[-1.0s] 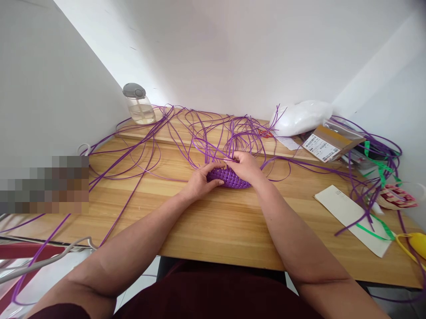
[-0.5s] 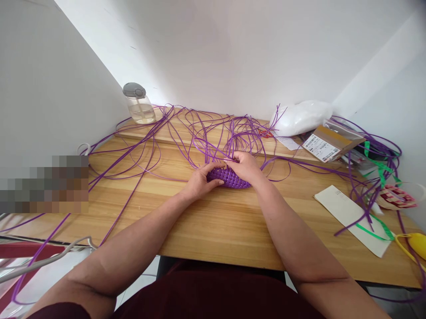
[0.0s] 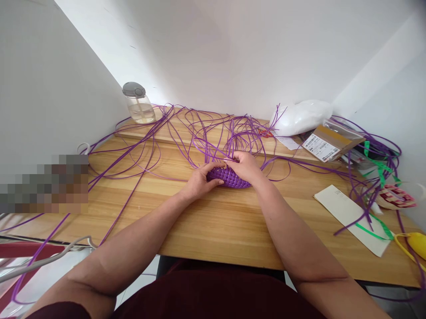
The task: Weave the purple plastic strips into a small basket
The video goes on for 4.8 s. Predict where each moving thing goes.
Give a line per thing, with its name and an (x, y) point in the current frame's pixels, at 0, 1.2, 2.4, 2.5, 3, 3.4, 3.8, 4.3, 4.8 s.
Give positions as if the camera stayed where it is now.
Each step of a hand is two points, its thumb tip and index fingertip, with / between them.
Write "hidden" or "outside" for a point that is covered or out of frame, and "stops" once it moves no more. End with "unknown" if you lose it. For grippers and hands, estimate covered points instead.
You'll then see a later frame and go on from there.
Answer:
left hand: (223, 181)/(225, 166) (223, 181)/(225, 164) (222, 181)/(210, 153) (223, 181)/(210, 154) (222, 181)/(212, 156) (222, 181)/(213, 156) (223, 181)/(213, 156) (223, 177)/(210, 145) (221, 175)/(209, 146)
right hand: (225, 160)/(226, 164) (226, 160)/(226, 164) (225, 159)/(229, 165) (225, 159)/(229, 166) (225, 159)/(229, 166) (225, 159)/(229, 166) (225, 159)/(230, 166) (229, 153)/(229, 160) (230, 152)/(231, 159)

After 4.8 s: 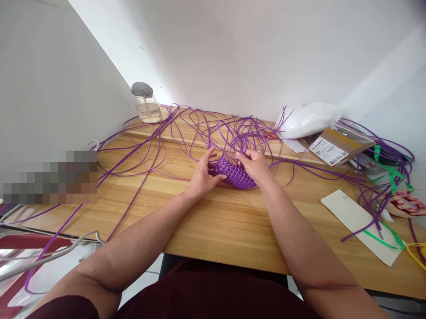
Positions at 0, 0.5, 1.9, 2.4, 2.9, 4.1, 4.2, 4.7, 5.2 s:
partly woven purple basket with loose strip ends: (232, 174) (230, 172) (231, 174) (232, 173) (229, 168) (221, 164) stops
left hand: (226, 176)/(214, 147) (224, 174)/(215, 157) (223, 173)/(223, 157) (223, 173)/(224, 156) (218, 169)/(214, 152) (216, 167)/(209, 156) (215, 167)/(208, 155) (213, 166)/(206, 152) (212, 166)/(202, 151)
right hand: (236, 153)/(236, 160) (236, 151)/(237, 159) (236, 151)/(238, 160) (236, 152)/(238, 160) (245, 144)/(248, 151) (225, 166)/(231, 156) (224, 166)/(231, 156) (224, 167)/(230, 150) (225, 167)/(224, 152)

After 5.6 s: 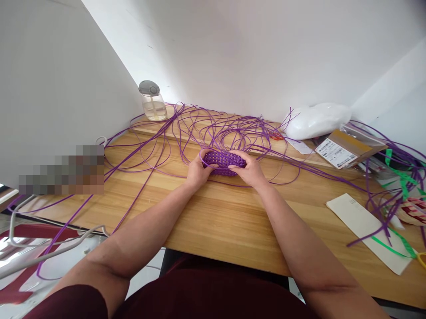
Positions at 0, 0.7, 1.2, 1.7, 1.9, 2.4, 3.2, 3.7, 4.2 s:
right hand: (229, 166)/(228, 152) (229, 168)/(228, 154) (227, 165)/(229, 155) (225, 164)/(228, 155) (222, 164)/(230, 156) (225, 163)/(228, 156) (225, 160)/(230, 160) stops

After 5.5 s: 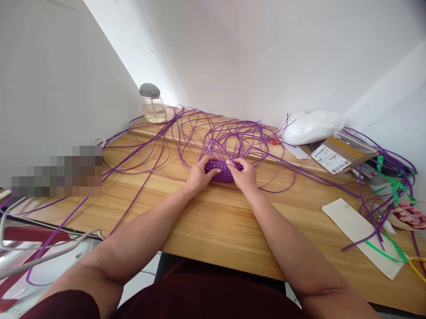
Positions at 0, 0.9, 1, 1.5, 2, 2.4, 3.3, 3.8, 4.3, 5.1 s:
partly woven purple basket with loose strip ends: (222, 171) (223, 171) (223, 171) (222, 170) (220, 165) (219, 164) (222, 163) (222, 163) (222, 163) (220, 158)
left hand: (219, 170)/(218, 161) (220, 170)/(218, 161) (220, 170)/(218, 161) (219, 169)/(218, 160) (214, 164)/(211, 157) (213, 162)/(209, 156) (211, 158)/(209, 152) stops
right hand: (228, 160)/(230, 164) (229, 160)/(230, 164) (229, 160)/(230, 165) (229, 160)/(229, 161) (239, 157)/(241, 156) (231, 164)/(234, 155) (234, 160)/(239, 148) (234, 160)/(239, 149) (233, 163)/(238, 150) (249, 149)/(238, 146)

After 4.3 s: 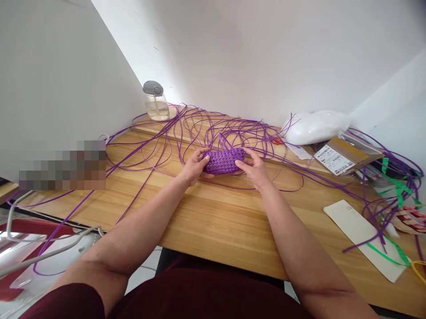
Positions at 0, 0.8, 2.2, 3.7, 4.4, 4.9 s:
left hand: (213, 157)/(210, 150) (214, 159)/(209, 151) (215, 162)/(210, 152) (227, 176)/(218, 141) (226, 174)/(220, 146) (226, 175)/(219, 146)
right hand: (235, 162)/(240, 149) (251, 147)/(240, 145) (239, 157)/(244, 158) (223, 168)/(221, 168) (221, 164)/(223, 167) (221, 163)/(222, 167)

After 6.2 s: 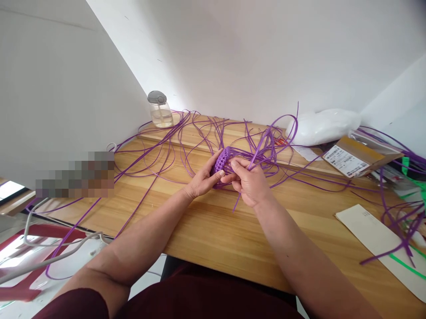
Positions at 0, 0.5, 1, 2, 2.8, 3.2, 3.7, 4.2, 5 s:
partly woven purple basket with loose strip ends: (224, 163) (222, 162) (222, 161) (221, 164) (231, 179) (234, 183) (238, 187) (237, 184) (237, 182)
left hand: (225, 172)/(224, 149) (223, 168)/(222, 149) (223, 169)/(222, 150) (223, 173)/(221, 151) (230, 181)/(231, 160) (234, 187)/(234, 171) (237, 189)/(239, 177) (235, 193)/(234, 175) (230, 185)/(228, 162)
right hand: (227, 160)/(227, 164) (227, 163)/(221, 155) (227, 164)/(222, 156) (227, 167)/(230, 170) (236, 184)/(237, 175) (241, 190)/(244, 182) (240, 190)/(241, 180) (242, 190)/(242, 182) (245, 187)/(246, 179)

